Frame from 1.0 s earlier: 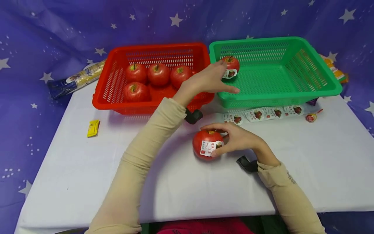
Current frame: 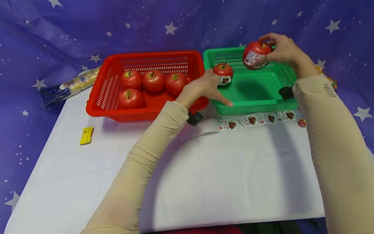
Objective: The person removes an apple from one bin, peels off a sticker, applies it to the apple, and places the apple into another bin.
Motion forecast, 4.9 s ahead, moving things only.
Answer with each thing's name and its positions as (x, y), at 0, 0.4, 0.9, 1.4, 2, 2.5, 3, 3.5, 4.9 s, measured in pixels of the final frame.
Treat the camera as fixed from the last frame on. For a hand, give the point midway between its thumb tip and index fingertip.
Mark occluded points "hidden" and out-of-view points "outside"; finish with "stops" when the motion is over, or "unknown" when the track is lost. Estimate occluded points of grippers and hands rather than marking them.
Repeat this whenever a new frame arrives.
red apple: (257, 55) (246, 79) (244, 88) (245, 79) (244, 77) stops
right hand: (257, 49) (248, 75) (245, 83) (248, 75) (243, 73) (244, 71) (245, 64) (212, 57) (126, 101)

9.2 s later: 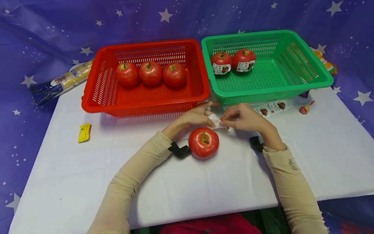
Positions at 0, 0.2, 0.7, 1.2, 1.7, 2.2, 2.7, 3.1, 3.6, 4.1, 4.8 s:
red apple: (204, 143) (204, 143) (204, 143) (204, 143) (204, 143) (204, 143) (204, 143) (204, 143) (204, 143) (204, 132) (202, 126)
white printed sticker: (223, 123) (224, 122) (237, 110) (243, 107) (225, 114) (213, 117) (214, 116) (212, 114) (217, 113) (224, 117) (212, 125)
long paper strip of stickers: (240, 117) (239, 117) (231, 116) (226, 116) (233, 116) stops
left hand: (217, 116) (217, 116) (213, 118) (205, 116) (217, 112) (212, 113) (216, 114) (214, 113) (210, 118) (209, 132) (208, 125)
right hand: (222, 126) (223, 125) (244, 108) (248, 106) (224, 110) (216, 115) (212, 116) (211, 116) (218, 111) (222, 119) (212, 127)

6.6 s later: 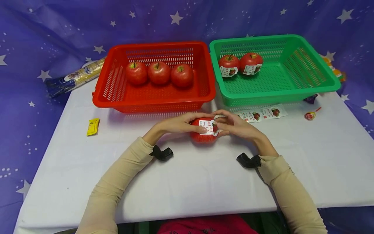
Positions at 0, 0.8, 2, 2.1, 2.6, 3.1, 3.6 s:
red apple: (204, 130) (228, 133) (273, 63) (273, 64) (273, 70) (269, 64) (272, 64)
white printed sticker: (209, 127) (234, 133) (272, 59) (270, 60) (274, 75) (267, 71) (271, 71)
left hand: (209, 124) (235, 80) (231, 93) (232, 92) (232, 89) (232, 93) unknown
right hand: (213, 121) (226, 131) (271, 60) (269, 61) (270, 65) (266, 58) unknown

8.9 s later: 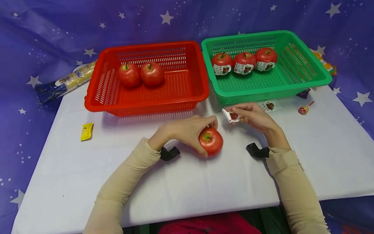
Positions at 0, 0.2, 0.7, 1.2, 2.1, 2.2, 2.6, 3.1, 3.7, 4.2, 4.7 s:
red apple: (210, 142) (207, 132) (204, 126) (204, 128) (204, 127) (204, 127) (204, 128) (203, 127) (204, 129) stops
white printed sticker: (231, 116) (230, 115) (216, 121) (215, 122) (214, 122) (213, 122) (213, 124) (212, 123) (211, 129) (208, 129) (207, 132)
left hand: (211, 144) (209, 127) (205, 119) (207, 118) (208, 120) (208, 120) (208, 121) (207, 121) (207, 125) (206, 126) (206, 129)
right hand: (228, 112) (224, 115) (213, 124) (211, 125) (216, 122) (215, 123) (213, 124) (213, 125) (218, 128) (213, 120) (211, 127)

